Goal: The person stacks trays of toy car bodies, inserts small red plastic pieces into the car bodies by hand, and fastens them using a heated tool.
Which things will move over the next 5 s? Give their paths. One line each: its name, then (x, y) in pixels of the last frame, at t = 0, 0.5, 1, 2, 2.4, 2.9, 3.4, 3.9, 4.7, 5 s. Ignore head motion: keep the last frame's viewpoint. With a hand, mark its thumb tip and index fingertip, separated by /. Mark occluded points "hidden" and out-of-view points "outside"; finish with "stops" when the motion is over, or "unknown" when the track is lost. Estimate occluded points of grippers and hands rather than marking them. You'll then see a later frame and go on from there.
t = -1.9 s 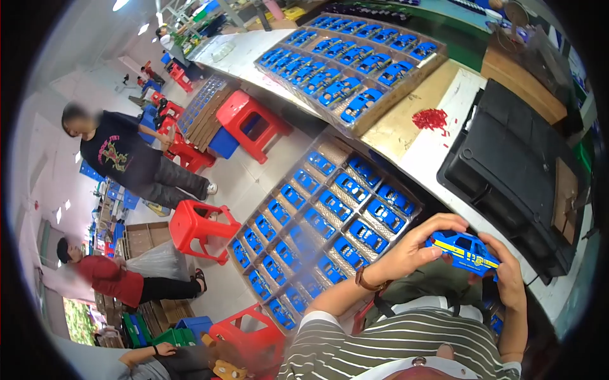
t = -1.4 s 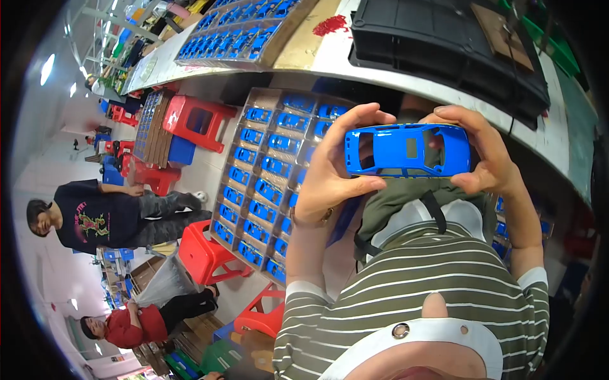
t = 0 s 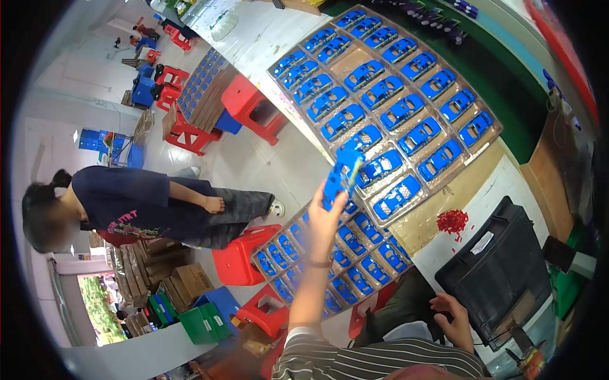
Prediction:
blue toy car body: (343, 177) (332, 72) (337, 52) (350, 63) (350, 52) (344, 60) stops
blue toy car body: (364, 74) (364, 74) (364, 74) (364, 74) (364, 74) (364, 74) (368, 63) (350, 161) (358, 278) (419, 331)
left hand: (347, 194)/(334, 179) (342, 75)/(319, 74) (350, 54)/(331, 60) (347, 59)/(355, 50) (352, 63)/(341, 48) (360, 64)/(349, 57) (369, 71)/(356, 66) (339, 155)/(351, 156) (352, 288)/(356, 280) (414, 339)/(416, 326)
right hand: (435, 318)/(439, 295) (443, 306)/(449, 285) (447, 301)/(453, 280) (449, 296)/(456, 276) (450, 292)/(456, 273) (439, 272)/(444, 251) (410, 228)/(413, 205) (394, 231)/(395, 221) (384, 336)/(404, 301) (408, 354)/(425, 321)

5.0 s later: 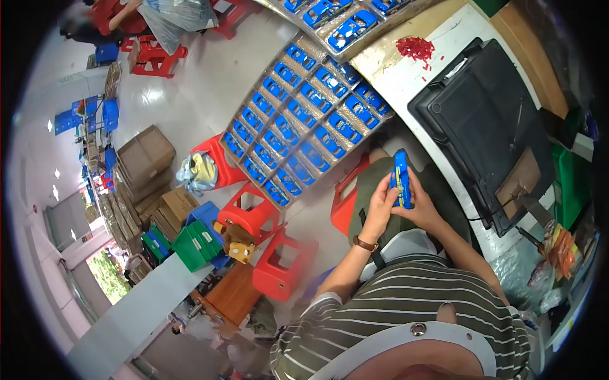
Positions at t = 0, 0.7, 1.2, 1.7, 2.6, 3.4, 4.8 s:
blue toy car body: (402, 180) outside outside (395, 31) outside (416, 5) (416, 5)
clear tray of blue car bodies: (347, 17) outside outside outside (268, 27) (263, 70) (303, 113)
left hand: (395, 186)/(396, 171) (336, 42)/(333, 52) (254, 44)/(260, 47) (253, 65)/(263, 59) (260, 116)/(265, 111) (238, 174)/(251, 171) (241, 171)/(247, 176)
right hand: (392, 211)/(407, 166) outside outside (372, 32)/(376, 26) outside outside (386, 82)/(396, 76)

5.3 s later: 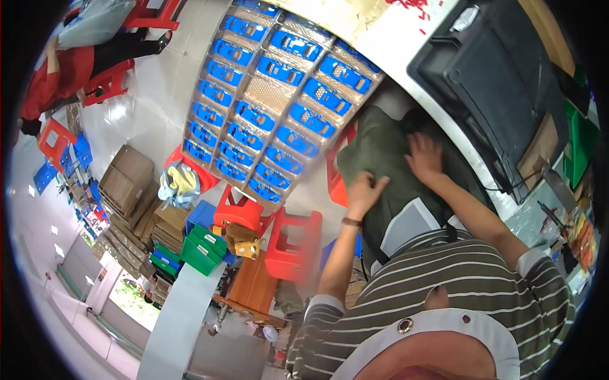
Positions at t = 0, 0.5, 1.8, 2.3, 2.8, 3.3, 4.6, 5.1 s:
blue toy car body: hidden hidden outside (453, 120) (463, 198) (475, 193) (472, 214) (476, 214)
left hand: (371, 175)/(364, 172) (437, 191)/(435, 196) outside (430, 210)/(442, 215) (431, 123)/(442, 123) outside (481, 219)/(486, 219) (472, 221)/(477, 221)
right hand: (408, 157)/(411, 143) (442, 147)/(446, 139) (409, 151)/(411, 148) (462, 231)/(452, 206) (486, 218)/(472, 198) (498, 207)/(485, 189) (467, 225)/(487, 217) (470, 227)/(490, 211)

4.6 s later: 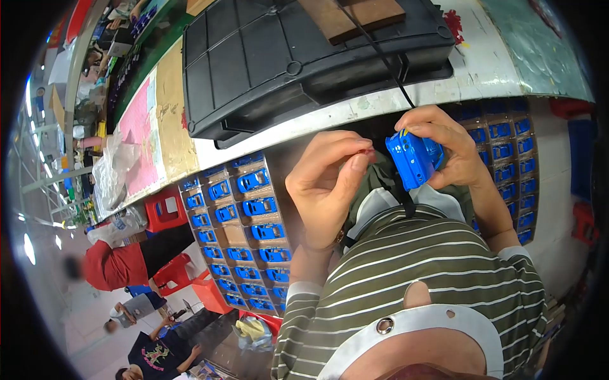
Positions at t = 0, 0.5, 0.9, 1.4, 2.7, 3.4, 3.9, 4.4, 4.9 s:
blue toy car body: (415, 158) (440, 144) (446, 137) (439, 148) (418, 192) (415, 203) (421, 198) (428, 203) (414, 178)
small red plastic piece: (368, 152) (390, 167) (427, 211) (404, 197) (408, 224) (406, 221) (417, 212) hidden hidden
left hand: (359, 156)/(365, 143) (389, 171)/(392, 160) (422, 212)/(428, 205) (400, 200)/(404, 191) (395, 227)/(405, 228) (394, 225)/(410, 227) (402, 215)/(419, 218) (417, 234)/(426, 209) (397, 156)/(395, 132)
right hand: (423, 179)/(404, 132) (438, 175)/(430, 115) (467, 133)/(452, 106) (466, 135)/(441, 113) (443, 160)/(409, 162) (427, 170)/(416, 185) (430, 161)/(420, 179) (429, 165)/(417, 181) (451, 218)/(439, 187)

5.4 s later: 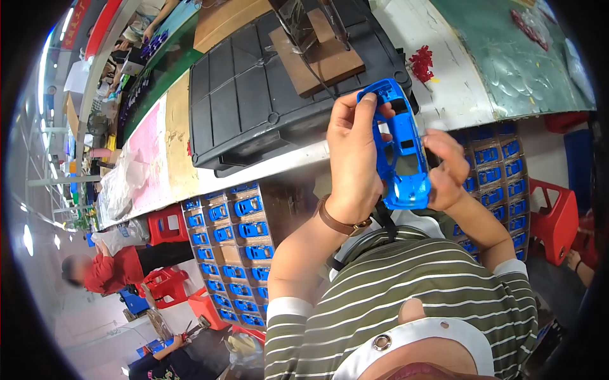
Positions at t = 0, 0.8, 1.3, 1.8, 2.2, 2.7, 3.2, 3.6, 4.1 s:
blue toy car body: (397, 144) (379, 65) (376, 62) (379, 62) (381, 62) (382, 62) (382, 60) (379, 58) (376, 55)
left hand: (367, 96)/(372, 96) (335, 58)/(367, 56) (331, 54)/(361, 50) stops
right hand: (399, 181)/(417, 174) (383, 83)/(376, 51) (386, 76)/(381, 32) (394, 69)/(392, 29) (396, 53)/(398, 28) (398, 32)/(400, 26) (407, 19)/(399, 26) (417, 24)/(394, 21) (450, 36)/(387, 9)

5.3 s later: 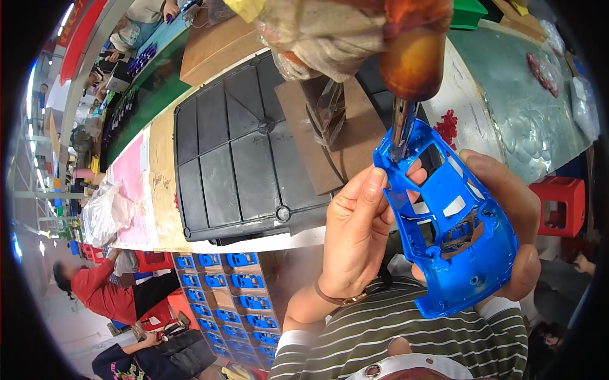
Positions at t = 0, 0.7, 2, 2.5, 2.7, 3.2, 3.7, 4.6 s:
blue toy car body: (445, 218) (441, 206) (407, 293) (408, 289) (409, 286) (423, 292) (429, 282) (419, 269)
small red plastic piece: hidden hidden hidden (391, 298) (393, 295) (408, 301) (414, 289) (405, 274)
small red plastic piece: hidden hidden hidden hidden hidden (474, 165) (466, 263) hidden
left hand: (373, 177)/(405, 162) (389, 177)/(417, 165) (422, 285)/(427, 267) (419, 281)/(431, 264) (418, 276)/(431, 262) (448, 300)/(445, 274) (456, 285)/(449, 261) (440, 268)/(438, 251)
right hand: (531, 275)/(481, 156) (473, 248)/(466, 163) (480, 143)/(475, 133) (457, 118)/(454, 113) (461, 114)/(458, 109) (483, 172)/(483, 161) (476, 257)/(480, 253) (479, 178)/(477, 169)

